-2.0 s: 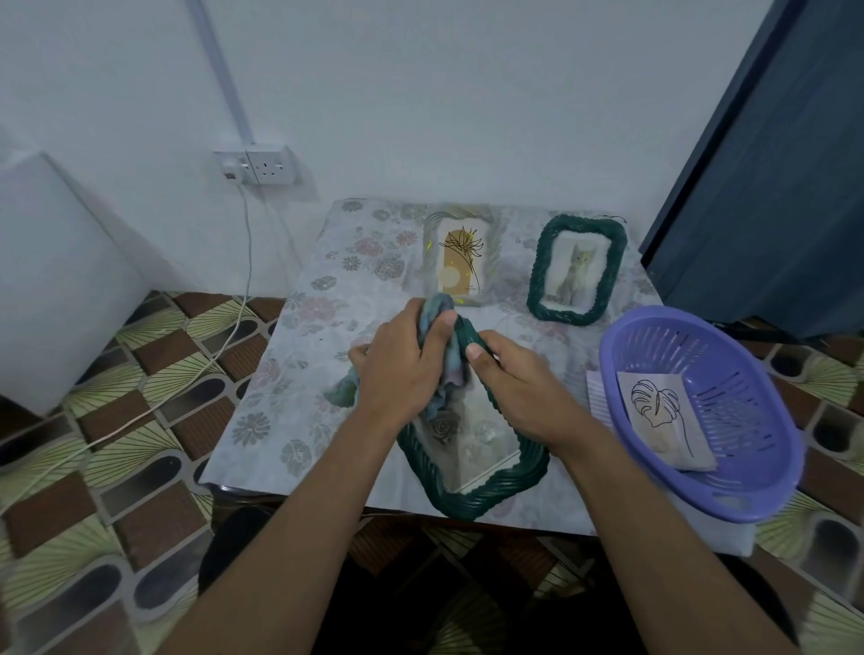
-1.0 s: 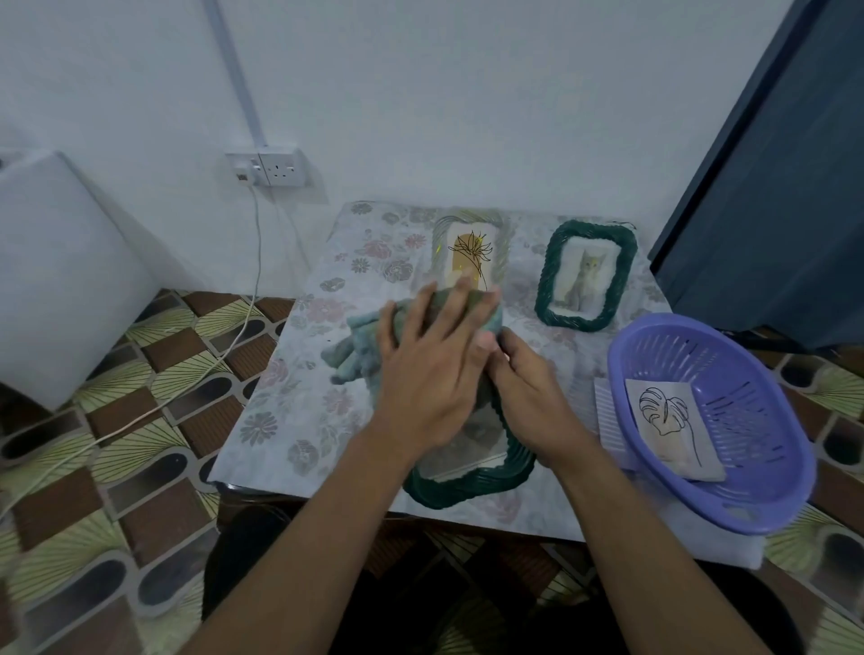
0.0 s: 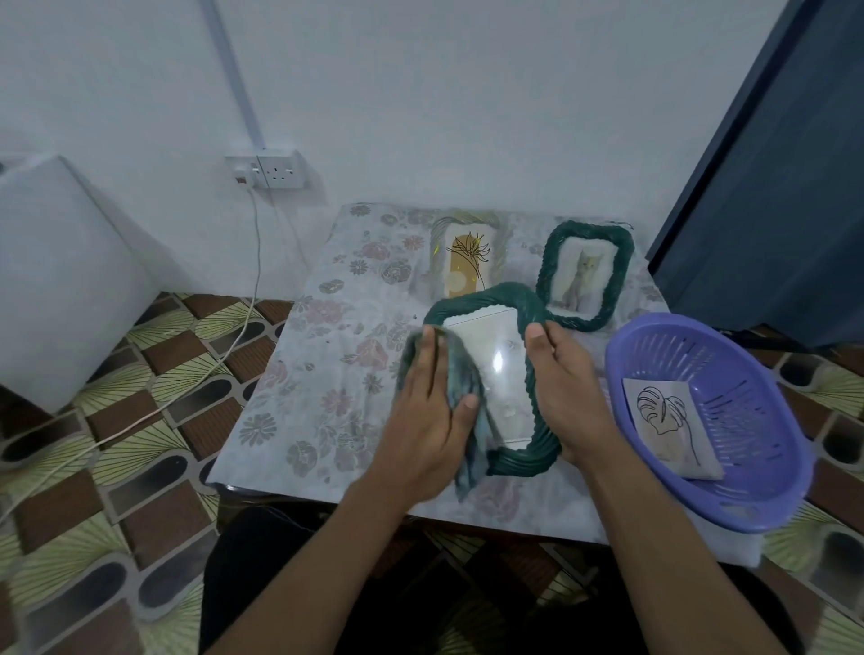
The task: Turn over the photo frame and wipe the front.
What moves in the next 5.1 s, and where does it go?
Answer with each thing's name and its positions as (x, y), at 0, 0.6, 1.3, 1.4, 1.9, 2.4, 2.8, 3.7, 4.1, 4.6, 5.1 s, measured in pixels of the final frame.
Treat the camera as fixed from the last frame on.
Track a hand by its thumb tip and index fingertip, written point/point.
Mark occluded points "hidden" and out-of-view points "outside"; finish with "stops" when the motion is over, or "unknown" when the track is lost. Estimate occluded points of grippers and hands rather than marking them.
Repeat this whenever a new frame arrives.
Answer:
green photo frame with rose picture: (493, 380) (505, 360) (491, 372) (487, 374) (487, 373) (495, 378) (482, 381) (486, 384) (499, 357) (480, 362) (468, 381)
blue-green cleaning cloth: (456, 398) (467, 396) (430, 354) (429, 357) (417, 358) (415, 366) (416, 361) (424, 373) (399, 385) (415, 340) (428, 353)
left hand: (471, 389)/(439, 331) (470, 375)/(439, 329) (423, 310)/(438, 309) (427, 311)/(433, 305) (424, 323)/(439, 304) (433, 330)/(447, 317) (414, 295)/(420, 343) (422, 308)/(436, 360) (369, 311)/(399, 331) (386, 290)/(434, 311) (411, 302)/(428, 347)
right hand: (530, 323)/(507, 331) (558, 314)/(535, 312) (536, 321)/(514, 312) (530, 323)/(507, 319) (536, 318)/(520, 309) (541, 320)/(538, 307) (531, 331)/(522, 329) (540, 338)/(529, 329) (563, 319)/(545, 316) (546, 313)/(549, 296) (527, 328)/(529, 306)

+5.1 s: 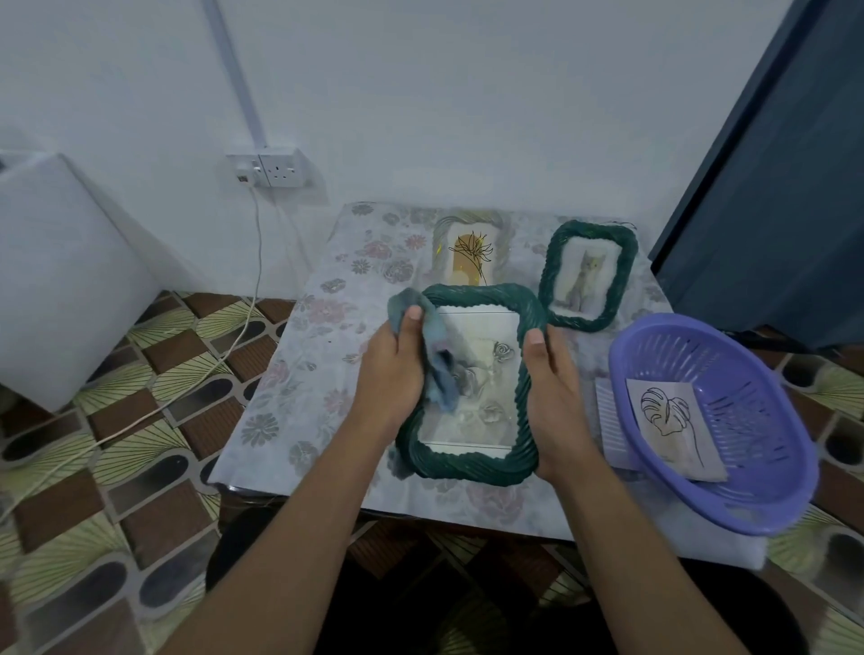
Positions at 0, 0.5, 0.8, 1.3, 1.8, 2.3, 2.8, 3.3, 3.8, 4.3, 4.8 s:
green photo frame with rose picture: (473, 382) (513, 373) (517, 375) (510, 373) (520, 342) (485, 362) (495, 372) (490, 384) (502, 343) (487, 343) (490, 350)
blue-green cleaning cloth: (432, 354) (456, 424) (460, 424) (448, 430) (438, 427) (408, 389) (428, 397) (420, 409) (429, 414) (445, 404) (444, 409)
left hand: (415, 302)/(431, 347) (450, 348)/(456, 385) (446, 354)/(465, 390) (419, 351)/(443, 388) (408, 366)/(442, 373) (389, 326)/(410, 355) (421, 348)/(428, 345) (404, 342)/(425, 363) (400, 354)/(442, 366) (462, 384)/(465, 375) (426, 347)/(456, 359)
right hand: (532, 329)/(534, 307) (576, 338)/(578, 329) (582, 344)/(574, 330) (578, 343)/(573, 328) (591, 323)/(586, 303) (581, 332)/(547, 326) (552, 322)/(528, 325) (552, 338)/(529, 338) (579, 329)/(561, 323) (559, 336)/(549, 324) (561, 349)/(553, 335)

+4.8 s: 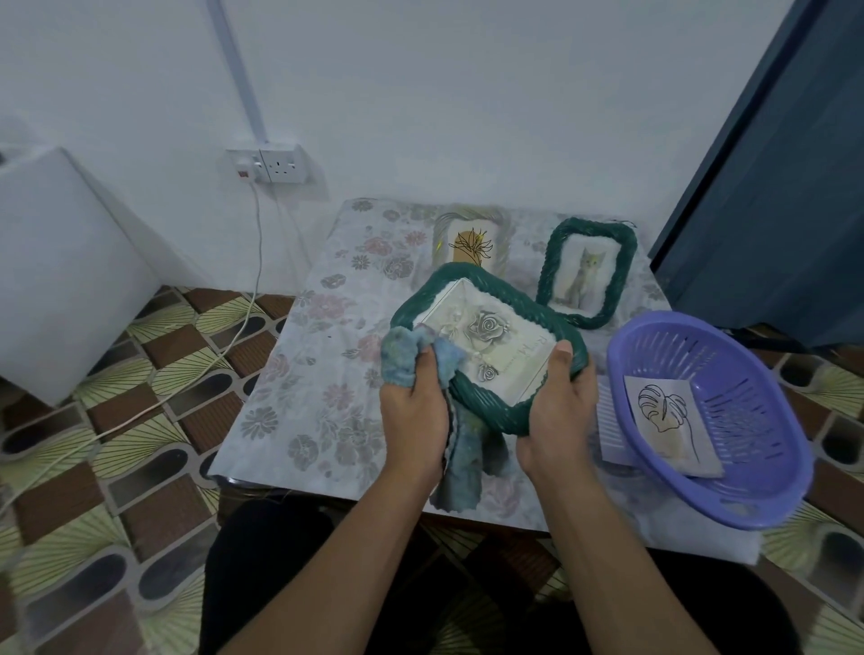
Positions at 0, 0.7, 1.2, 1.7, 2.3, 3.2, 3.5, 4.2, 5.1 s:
green photo frame with rose picture: (489, 344) (486, 344) (481, 345) (504, 329) (504, 330) (524, 330) (523, 333) (493, 333) (487, 366)
blue-green cleaning cloth: (443, 402) (445, 401) (443, 435) (454, 436) (461, 416) (445, 411) (461, 378) (444, 391) (395, 371)
left hand: (425, 341)/(455, 353) (434, 348)/(453, 365) (382, 347)/(429, 348) (446, 376)/(472, 367) (464, 346)/(469, 334) (432, 339)/(466, 357) (490, 411)/(485, 410) (447, 354)/(469, 380) (414, 335)/(421, 337)
right hand: (559, 344)/(551, 330) (557, 342)/(549, 331) (558, 346)/(549, 331) (581, 338)/(575, 320) (580, 344)/(576, 331) (585, 345)/(588, 335) (578, 348)/(584, 338) (553, 351)/(556, 339) (552, 330)/(538, 317)

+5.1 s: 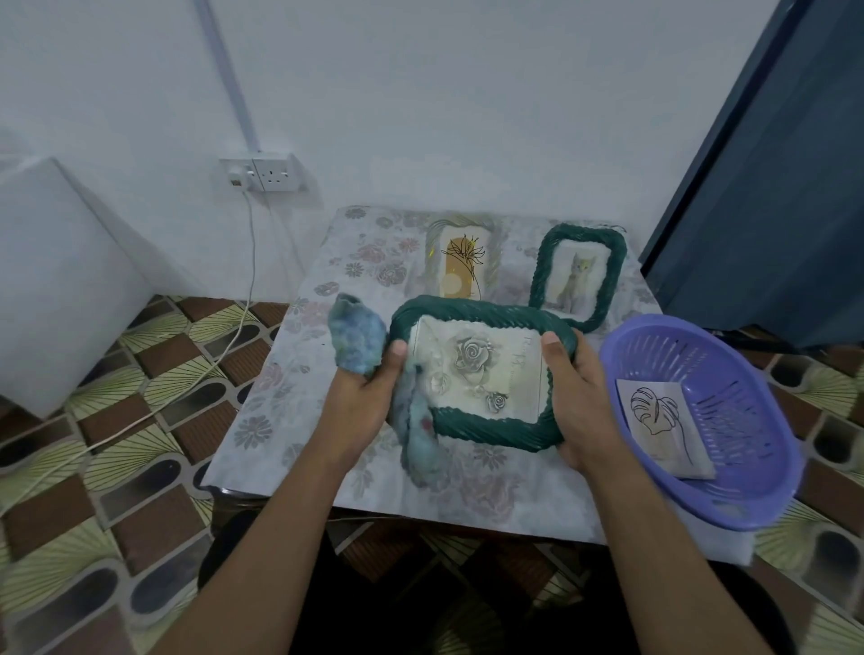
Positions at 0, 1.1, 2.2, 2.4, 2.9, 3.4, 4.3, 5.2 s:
green photo frame with rose picture: (479, 371) (526, 336) (488, 361) (481, 377) (488, 379) (499, 384) (517, 373) (522, 397)
blue-green cleaning cloth: (387, 378) (405, 387) (448, 365) (454, 380) (472, 368) (470, 392) (462, 406) (464, 433)
left hand: (406, 342)/(414, 344) (418, 392)/(422, 371) (468, 398)/(460, 337) (507, 423)/(500, 353) (516, 411)/(535, 344) (483, 415)/(451, 347) (477, 407)/(496, 375) (462, 451)/(476, 421)
right hand: (543, 335)/(529, 323) (535, 352)/(530, 321) (539, 309)/(490, 341) (536, 320)/(481, 339) (543, 317)/(493, 333) (564, 329)/(509, 338) (578, 316)/(535, 325) (575, 345)/(540, 368)

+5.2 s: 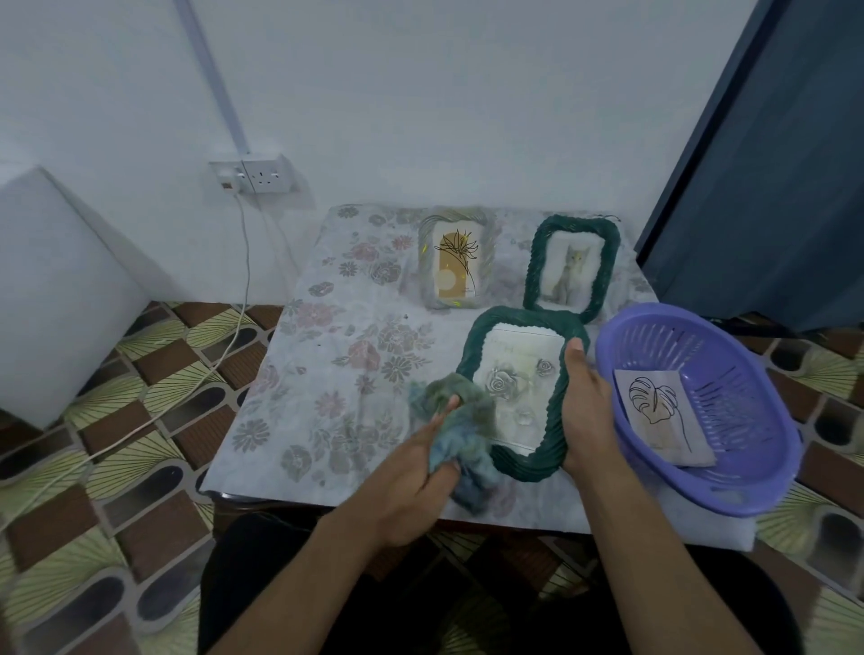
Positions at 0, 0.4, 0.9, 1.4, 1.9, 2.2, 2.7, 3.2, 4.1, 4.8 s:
green photo frame with rose picture: (518, 390) (513, 387) (506, 379) (485, 373) (476, 382) (471, 382) (470, 385) (488, 378) (485, 401) (447, 418)
blue-green cleaning cloth: (460, 429) (394, 407) (414, 379) (413, 394) (422, 403) (429, 423) (434, 369) (475, 388) (477, 385) (381, 359)
left hand: (459, 447)/(473, 417) (363, 356)/(399, 358) (436, 402)/(442, 373) (431, 357)/(435, 353) (436, 357)/(439, 364) (396, 339)/(412, 400) (503, 397)/(500, 351) (526, 435)/(530, 382) (504, 432)/(503, 394) (396, 338)/(387, 357)
right hand: (569, 337)/(535, 361) (573, 343)/(540, 344) (562, 330)/(524, 334) (548, 301)/(517, 322) (530, 329)/(528, 321) (522, 320)/(513, 310) (514, 331)/(481, 331) (543, 325)/(514, 326) (537, 349)/(503, 351) (498, 353)/(488, 349)

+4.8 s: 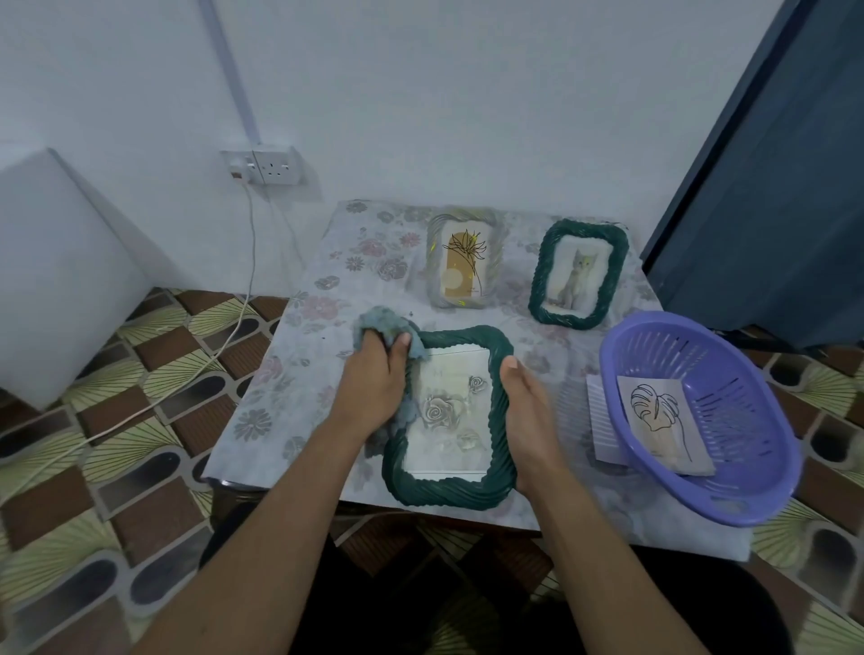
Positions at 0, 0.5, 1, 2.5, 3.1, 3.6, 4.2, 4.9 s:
green photo frame with rose picture: (451, 416) (446, 384) (459, 367) (491, 340) (480, 361) (484, 375) (542, 342) (460, 340)
blue-green cleaning cloth: (390, 354) (339, 396) (321, 399) (344, 414) stops
left hand: (404, 334)/(393, 352) (346, 409)/(333, 396) (360, 373)/(358, 372) (486, 430)/(495, 366) (507, 384)/(469, 337) (503, 365)/(469, 332) (508, 324)/(474, 338) (413, 355)/(421, 362)
right hand: (505, 353)/(495, 349) (503, 336)/(491, 337) (516, 321)/(498, 325) (570, 311)/(494, 315) (549, 330)/(486, 335) (553, 339)/(493, 346) (496, 359)/(466, 359) (511, 328)/(490, 313)

